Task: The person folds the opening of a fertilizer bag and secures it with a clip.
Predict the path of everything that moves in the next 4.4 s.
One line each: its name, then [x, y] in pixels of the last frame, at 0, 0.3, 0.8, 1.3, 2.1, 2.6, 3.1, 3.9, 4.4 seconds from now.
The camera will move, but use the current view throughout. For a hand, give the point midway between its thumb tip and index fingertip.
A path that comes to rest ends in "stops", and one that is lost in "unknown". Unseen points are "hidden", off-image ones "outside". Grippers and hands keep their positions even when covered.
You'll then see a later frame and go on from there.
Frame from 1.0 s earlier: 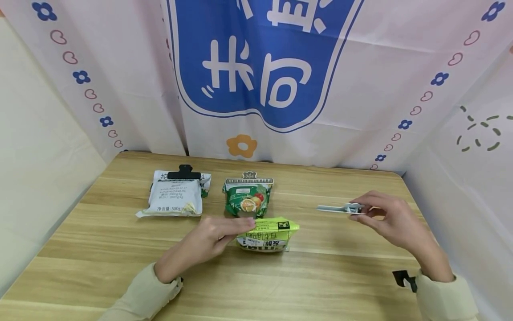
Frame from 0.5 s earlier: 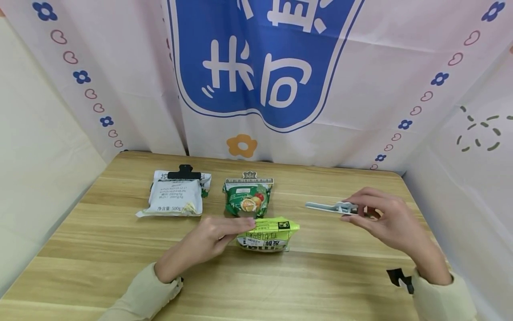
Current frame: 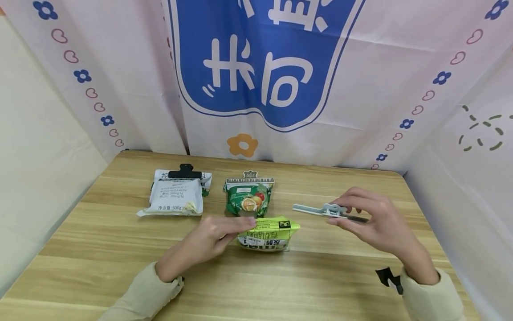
long pale piano-key patterned clip: [332, 211] [323, 212] [310, 221] [294, 230] [275, 232] [263, 232] stops
right hand: [324, 217] [317, 220] [301, 226] [288, 237] [272, 238] [255, 236] [256, 236] [283, 234] [264, 244]

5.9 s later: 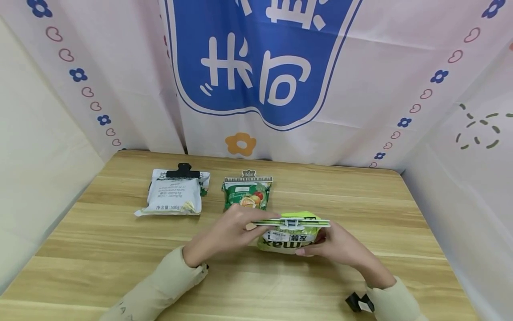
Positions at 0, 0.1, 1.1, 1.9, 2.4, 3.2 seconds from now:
lime-green and white fertilizer bag: [289, 236] [294, 236] [326, 218] [329, 210] [326, 205] [325, 203]
long pale piano-key patterned clip: [292, 224] [298, 220] [334, 191] [332, 183] [326, 181] [324, 181]
left hand: [270, 223] [275, 221] [310, 191] [308, 184] [304, 185] [302, 184]
right hand: [288, 239] [294, 241] [328, 226] [331, 217] [327, 210] [329, 210]

